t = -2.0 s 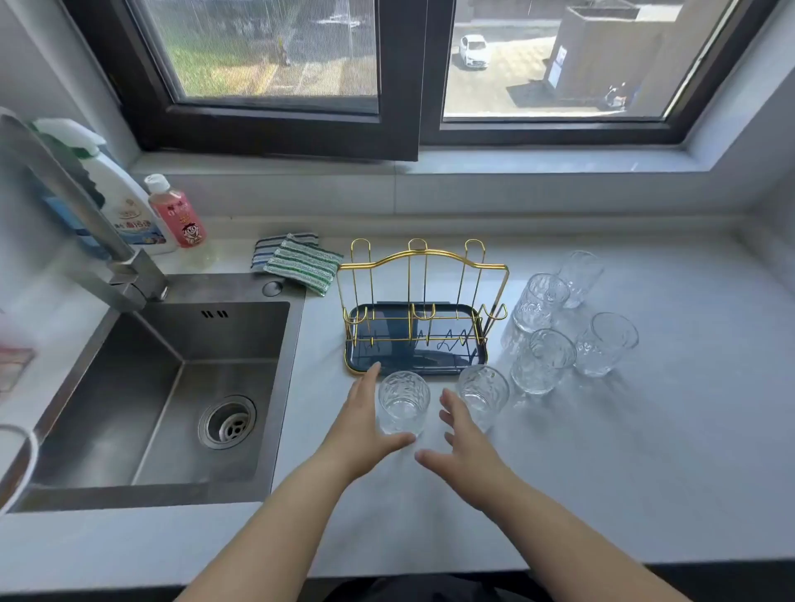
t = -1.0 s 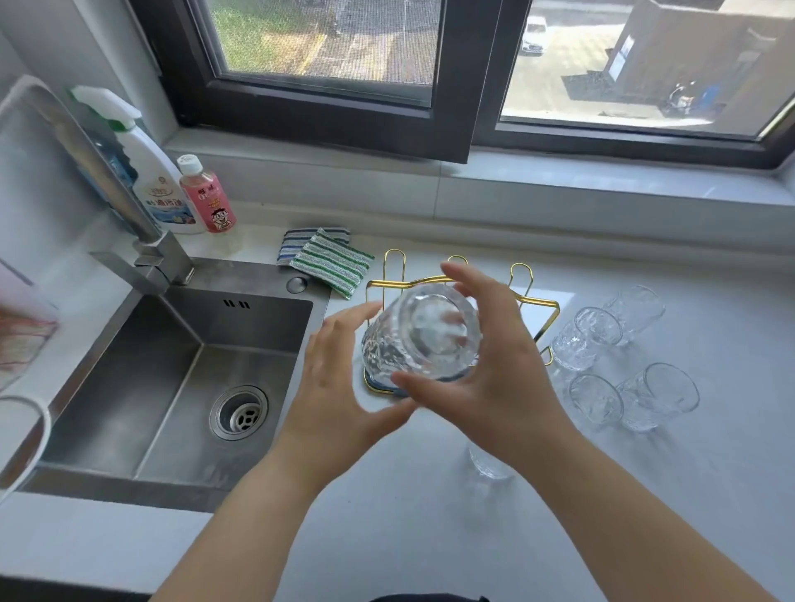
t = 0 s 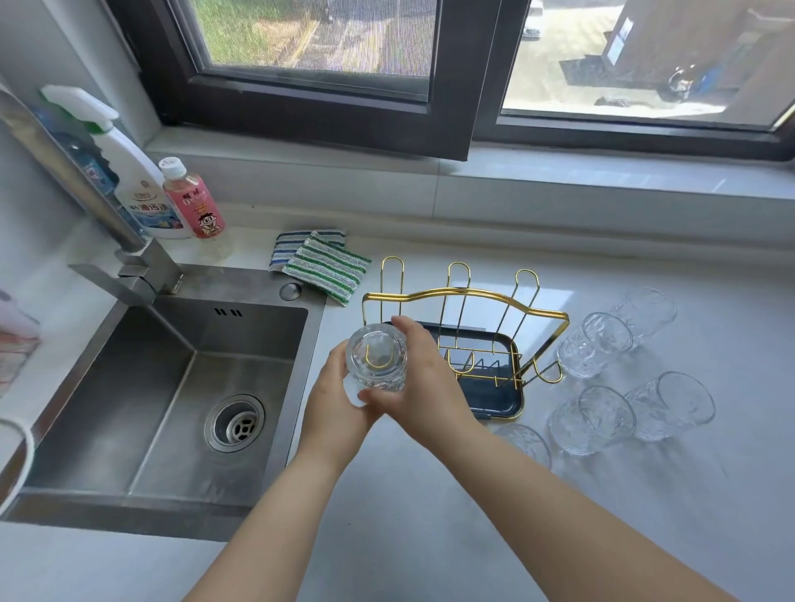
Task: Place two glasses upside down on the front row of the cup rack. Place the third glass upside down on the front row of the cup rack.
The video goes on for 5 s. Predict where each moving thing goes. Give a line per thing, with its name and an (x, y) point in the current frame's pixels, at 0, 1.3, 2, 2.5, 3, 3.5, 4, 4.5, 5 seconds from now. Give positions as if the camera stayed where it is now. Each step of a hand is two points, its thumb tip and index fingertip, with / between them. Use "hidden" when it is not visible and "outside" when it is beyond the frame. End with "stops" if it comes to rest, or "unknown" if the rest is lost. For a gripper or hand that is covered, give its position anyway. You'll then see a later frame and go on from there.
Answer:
clear patterned glass: (522, 448) (521, 456) (480, 354) (455, 363) (456, 365) (461, 370) stops
clear patterned glass: (591, 420) (591, 420) (591, 420) (591, 420) (591, 420) (591, 420) (607, 420) (650, 430) (561, 365)
left hand: (394, 392)/(372, 342) (540, 499)/(523, 424) (482, 396)/(452, 305) (457, 390)/(439, 323) (453, 386)/(440, 310) (602, 476)/(604, 420) (631, 449)/(609, 382) (680, 479)/(631, 392) (568, 404)/(572, 310)
right hand: (358, 394)/(391, 314) (519, 502)/(532, 432) (465, 389)/(480, 296) (437, 396)/(464, 310) (440, 393)/(473, 311) (596, 454)/(645, 420) (616, 456)/(621, 401) (726, 428)/(646, 373) (547, 405)/(574, 331)

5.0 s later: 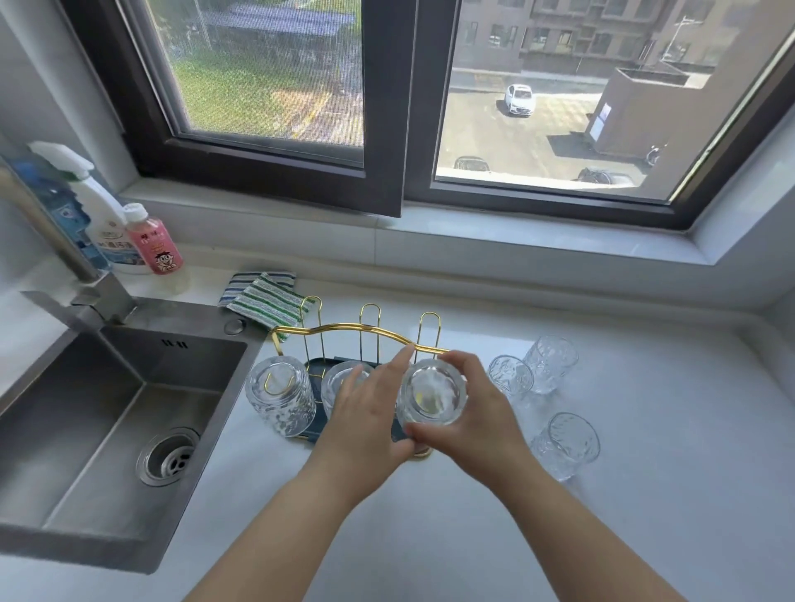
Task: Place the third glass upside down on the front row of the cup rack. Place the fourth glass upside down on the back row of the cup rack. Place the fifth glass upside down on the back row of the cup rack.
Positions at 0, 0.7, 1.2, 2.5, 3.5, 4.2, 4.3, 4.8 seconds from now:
clear patterned glass: (431, 396) (430, 407) (424, 414) stops
clear patterned glass: (564, 446) (564, 446) (564, 446) (436, 299) (306, 302) (311, 311) stops
left hand: (431, 431)/(420, 343) (439, 426)/(422, 351) (589, 491)/(552, 403) (415, 340)/(380, 264) (313, 330)/(305, 282) (366, 286)/(373, 235) (460, 330)/(464, 272) (530, 401)/(477, 351)
right hand: (406, 430)/(432, 363) (423, 441)/(452, 381) (583, 466)/(621, 423) (440, 299)/(441, 252) (290, 329)/(309, 281) (429, 292)/(438, 261) (498, 320)/(506, 292) (542, 428)/(548, 387)

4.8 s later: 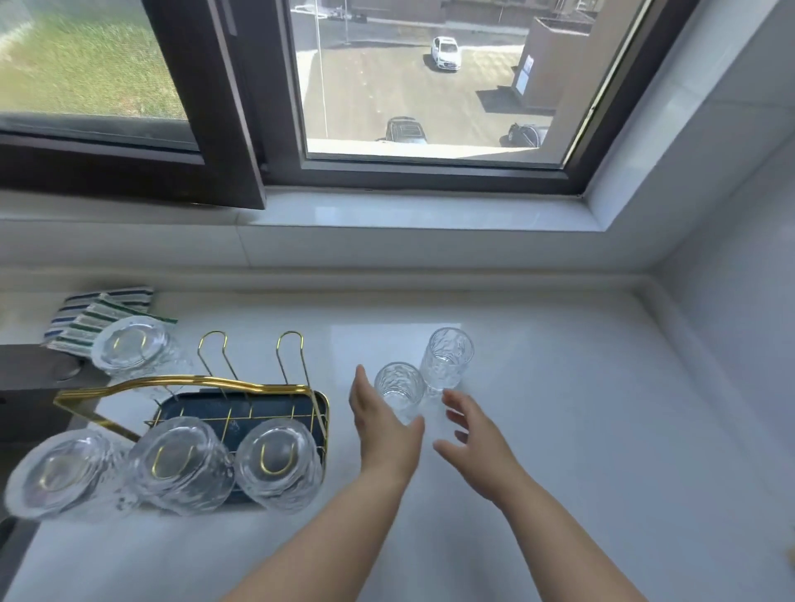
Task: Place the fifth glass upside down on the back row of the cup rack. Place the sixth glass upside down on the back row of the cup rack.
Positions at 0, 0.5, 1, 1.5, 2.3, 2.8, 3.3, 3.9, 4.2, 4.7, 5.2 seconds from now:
clear patterned glass: (399, 390) (410, 389) (306, 347) (205, 310) (217, 340) (215, 353) stops
clear patterned glass: (446, 359) (446, 359) (446, 359) (446, 359) (446, 359) (446, 359) (452, 349) (458, 328) (346, 312) (284, 331) (283, 350)
left hand: (417, 416)/(358, 365) (438, 408)/(404, 360) (303, 406)/(246, 323) (176, 348)/(171, 261) (209, 345)/(202, 269) (468, 378)/(428, 311) (464, 370)/(438, 321) (482, 353)/(438, 305) (345, 357)/(296, 288) (249, 349)/(240, 286) (213, 363)/(207, 305)
right hand: (434, 443)/(440, 393) (410, 426)/(420, 367) (319, 345)/(318, 290) (176, 348)/(185, 278) (203, 363)/(222, 287) (460, 390)/(492, 342) (449, 382)/(453, 340) (475, 352)/(456, 304) (352, 346)/(362, 256) (278, 367)/(273, 293) (277, 387)/(276, 310)

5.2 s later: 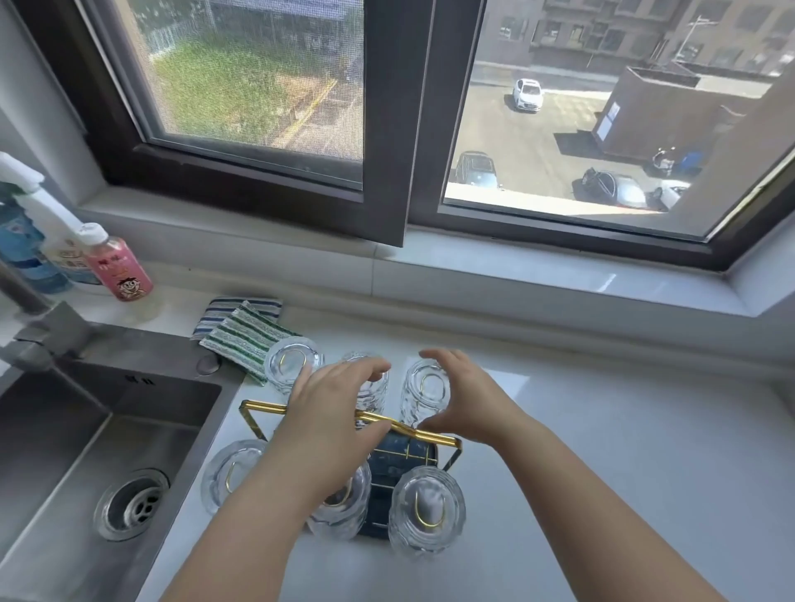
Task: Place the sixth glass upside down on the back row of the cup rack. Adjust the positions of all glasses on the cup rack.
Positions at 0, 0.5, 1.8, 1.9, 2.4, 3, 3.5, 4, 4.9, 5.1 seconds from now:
clear patterned glass: (231, 475) (231, 475) (241, 480) (240, 479) (249, 482) (243, 476) stops
clear patterned glass: (342, 500) (342, 500) (342, 500) (342, 500) (342, 500) (338, 495) (330, 501) (327, 485) stops
left hand: (391, 403)/(393, 347) (270, 490)/(264, 416) (255, 528)/(241, 451) (250, 528)/(242, 451) (256, 531)/(228, 420) (329, 499)/(339, 421) (332, 505)/(343, 418) (426, 526)/(437, 431) (424, 532)/(441, 443) (424, 540)/(442, 445)
right hand: (415, 428)/(418, 350) (422, 432)/(431, 376) (215, 510)/(264, 390) (210, 514)/(260, 394) (243, 537)/(285, 417) (296, 528)/(353, 415) (320, 542)/(365, 425) (408, 563)/(454, 462) (397, 563)/(450, 472) (401, 569)/(447, 476)

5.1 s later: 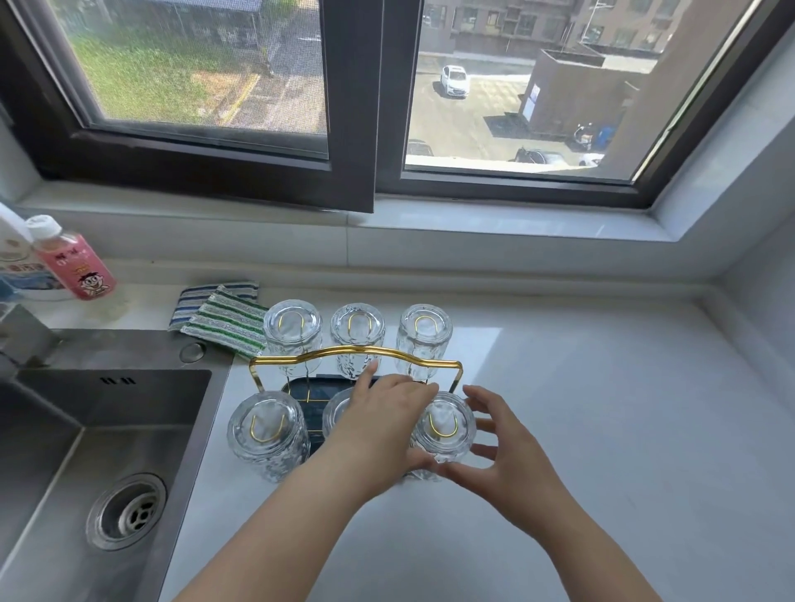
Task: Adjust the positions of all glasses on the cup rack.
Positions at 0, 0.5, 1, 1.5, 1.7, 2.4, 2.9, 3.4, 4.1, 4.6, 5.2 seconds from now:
clear patterned glass: (358, 335) (358, 335) (358, 335) (358, 335) (358, 335) (358, 335) (356, 324) (357, 321) (336, 332) stops
clear patterned glass: (424, 336) (424, 336) (425, 329) (426, 326) (426, 324) (405, 324) stops
left hand: (445, 449)/(447, 368) (433, 324)/(437, 278) (419, 351)/(418, 296) (423, 348)/(423, 292) (423, 348)/(423, 294) (358, 351)/(358, 284) (355, 353)/(354, 303) (358, 352)/(357, 299) (287, 362)/(280, 300) (284, 351)/(279, 305) (286, 350)/(279, 304)
right hand: (430, 473)/(456, 391) (477, 349)/(487, 315) (417, 359)/(431, 290) (419, 356)/(435, 291) (419, 358)/(433, 293) (366, 345)/(369, 275) (355, 351)/(357, 299) (355, 352)/(361, 299) (298, 354)/(295, 291) (290, 348)/(287, 292) (292, 349)/(290, 292)

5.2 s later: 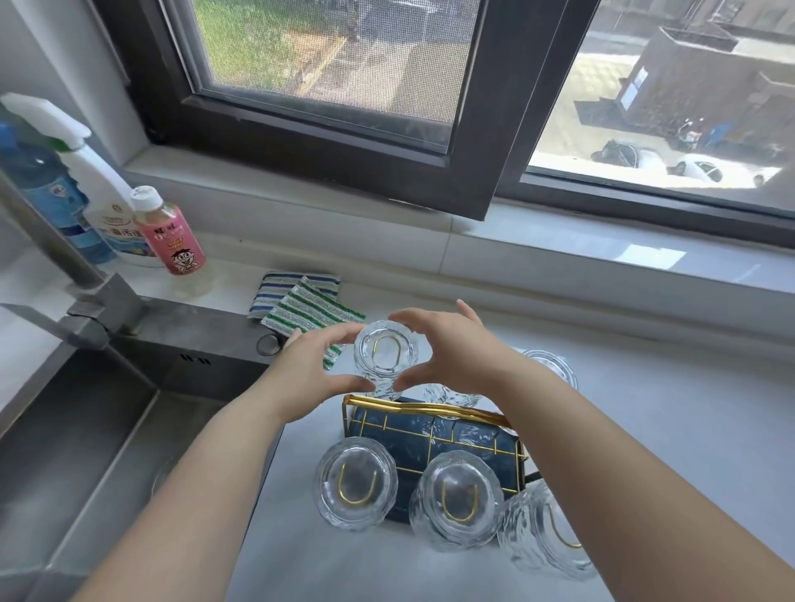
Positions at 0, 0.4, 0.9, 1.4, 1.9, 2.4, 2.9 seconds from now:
clear patterned glass: (355, 483) (355, 483) (354, 491) (349, 506) (336, 546) stops
left hand: (378, 381)/(378, 327) (334, 384)/(334, 340) (361, 552)/(351, 449) (361, 544)/(351, 446) (373, 558)/(352, 419) (468, 531)/(457, 428) (465, 533)/(460, 431)
right hand: (386, 383)/(388, 310) (408, 391)/(405, 318) (329, 546)/(372, 415) (328, 559)/(374, 415) (467, 585)/(496, 440) (451, 543)/(480, 420) (451, 540)/(481, 419)

